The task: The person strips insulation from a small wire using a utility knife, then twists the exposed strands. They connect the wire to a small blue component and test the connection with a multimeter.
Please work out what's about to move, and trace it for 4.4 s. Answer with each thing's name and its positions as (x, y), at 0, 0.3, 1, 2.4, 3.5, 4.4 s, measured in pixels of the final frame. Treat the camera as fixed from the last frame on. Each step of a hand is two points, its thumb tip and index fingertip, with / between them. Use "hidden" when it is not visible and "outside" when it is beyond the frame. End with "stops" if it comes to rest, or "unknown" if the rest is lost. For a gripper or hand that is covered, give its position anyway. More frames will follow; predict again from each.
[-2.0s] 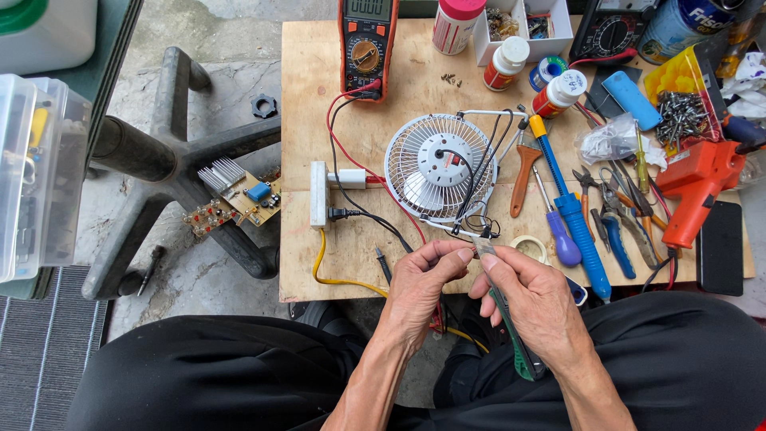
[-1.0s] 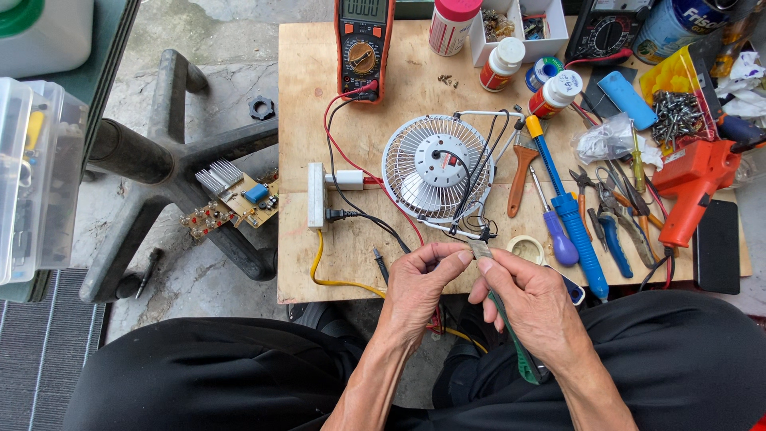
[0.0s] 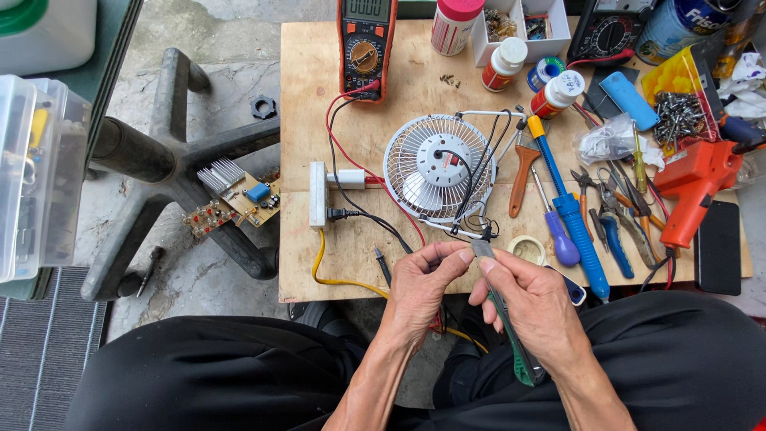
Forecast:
green utility knife: (506, 318) (510, 323) (506, 316) (506, 321) (483, 288) (478, 280)
small blue component: hidden hidden hidden (432, 264) (416, 255) hidden
thin black fan wire: (470, 241) (469, 241) (472, 239) (477, 240) (456, 230) (452, 231)
left hand: (470, 252)/(473, 253) (471, 253)/(474, 251) (468, 252)/(472, 248) (467, 251)/(472, 246) (443, 250)/(446, 248) (435, 248)/(442, 248)
right hand: (483, 263)/(466, 278) (482, 266)/(468, 275) (486, 262)/(464, 253) (479, 266)/(453, 251) (459, 238)/(457, 247) (446, 241)/(442, 246)

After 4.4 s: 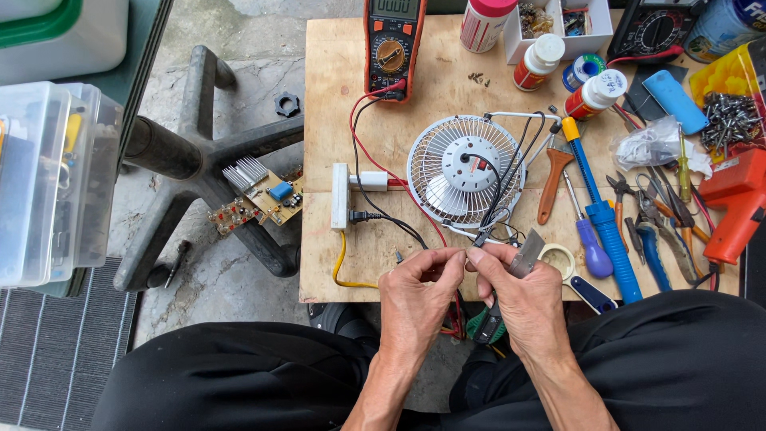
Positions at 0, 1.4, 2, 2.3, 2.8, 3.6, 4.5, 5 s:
green utility knife: (505, 293) (510, 300) (523, 303) (545, 297) (539, 299) (541, 302) (539, 304) (544, 316)
thin black fan wire: (479, 241) (490, 241) (504, 243) (500, 244) stops
left hand: (460, 258)/(467, 258) (476, 259)/(477, 254) (485, 265)/(481, 257) (486, 264)/(484, 266) (490, 267)/(491, 268) stops
right hand: (472, 251)/(468, 255) (489, 248)/(482, 254) (497, 253)/(493, 256) (518, 255)/(522, 253) (508, 265)/(501, 256) (505, 262)/(502, 260) (506, 261)/(502, 261) (528, 254)/(509, 256)

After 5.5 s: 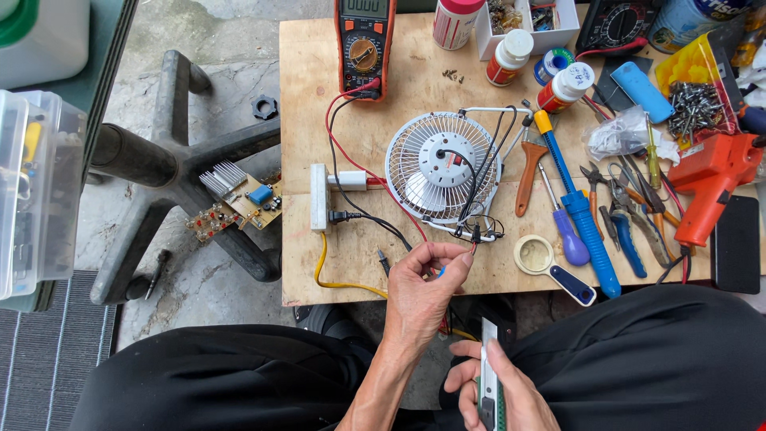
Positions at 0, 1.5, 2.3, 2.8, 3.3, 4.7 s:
green utility knife: (491, 385) (507, 314) (502, 311) (502, 311) (505, 308) (520, 322)
left hand: (468, 256)/(468, 258) (466, 254)/(469, 251) (467, 257)/(471, 254) (467, 257)/(471, 254) (478, 259)/(484, 248) (478, 259)/(481, 256)
right hand: (493, 340)/(448, 350) (492, 273)/(477, 244) (484, 282)/(475, 247) (483, 281)/(476, 246) (492, 274)/(486, 244) (503, 278)/(484, 244)

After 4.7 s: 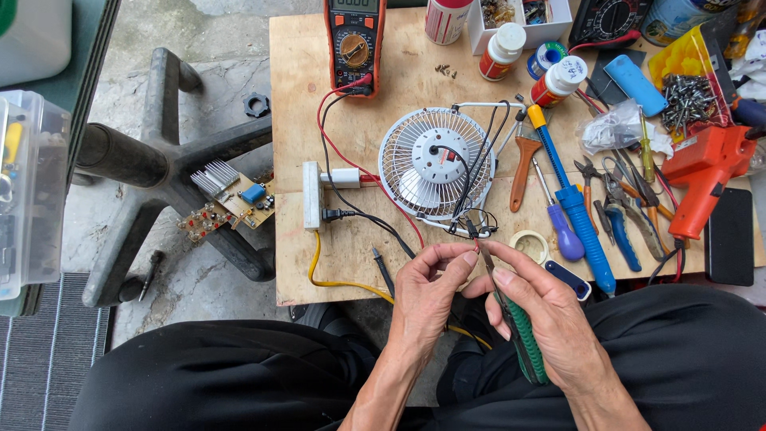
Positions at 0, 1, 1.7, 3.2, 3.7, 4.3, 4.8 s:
green utility knife: (515, 318) (514, 323) (514, 324) (528, 321) stops

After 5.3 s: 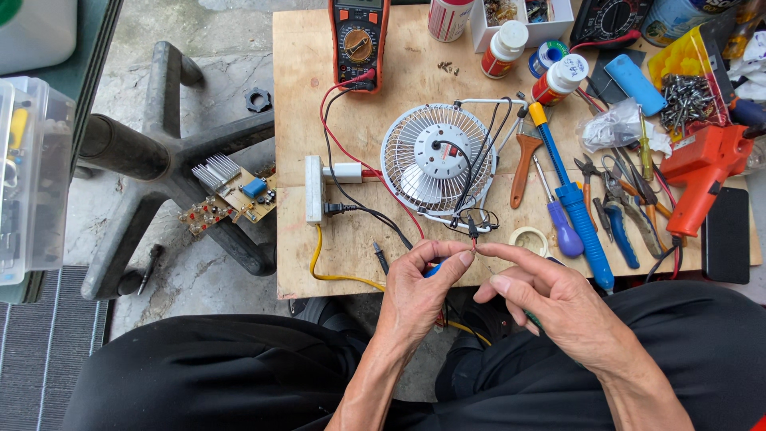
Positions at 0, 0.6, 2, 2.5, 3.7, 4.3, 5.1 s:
green utility knife: (531, 316) (534, 316) (513, 284) (509, 278) (482, 266) (517, 273) (514, 269)
small blue component: (433, 269) (435, 268) (453, 283) (447, 276) (419, 230) (420, 211) (425, 208)
thin black fan wire: (473, 231) (473, 231) (476, 225) (467, 223) (452, 231) (444, 238) (451, 244)
left hand: (467, 255)/(472, 253) (468, 255)/(472, 256) (476, 246)/(476, 240) (463, 243)/(468, 240) (439, 246)/(443, 239) (423, 233)/(438, 227) (436, 230)/(447, 222)
right hand: (497, 280)/(474, 246) (501, 275)/(476, 246) (478, 237)/(472, 246) (476, 234)/(476, 249) (447, 246)/(446, 240) (498, 224)/(471, 206) (474, 223)/(454, 218)

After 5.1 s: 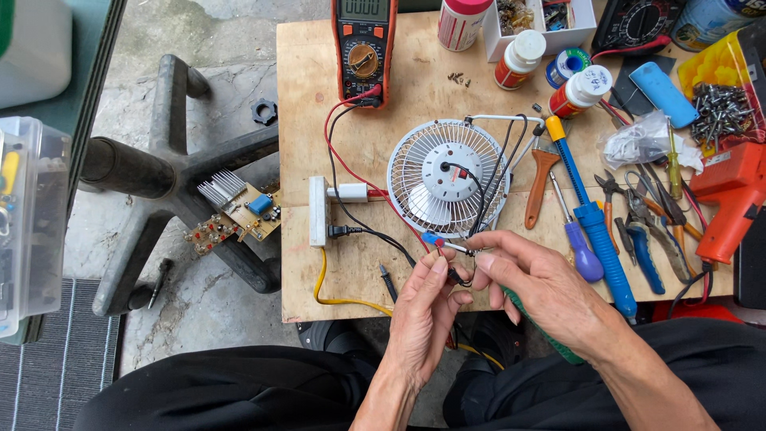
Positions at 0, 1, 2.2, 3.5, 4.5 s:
green utility knife: (527, 311) (529, 321) (520, 237) stops
small blue component: (431, 238) (409, 258) (404, 252) (423, 258) (422, 258)
thin black fan wire: (458, 278) (431, 273) (443, 268) (467, 278) (467, 274)
left hand: (442, 263)/(454, 254) (408, 268)/(420, 261) (421, 265)/(423, 262) (437, 272)/(442, 272) (432, 267)/(441, 269)
right hand: (483, 258)/(462, 249) (511, 253)/(505, 239) (500, 257)/(478, 257) (458, 282)/(455, 269) (481, 274)/(475, 273)

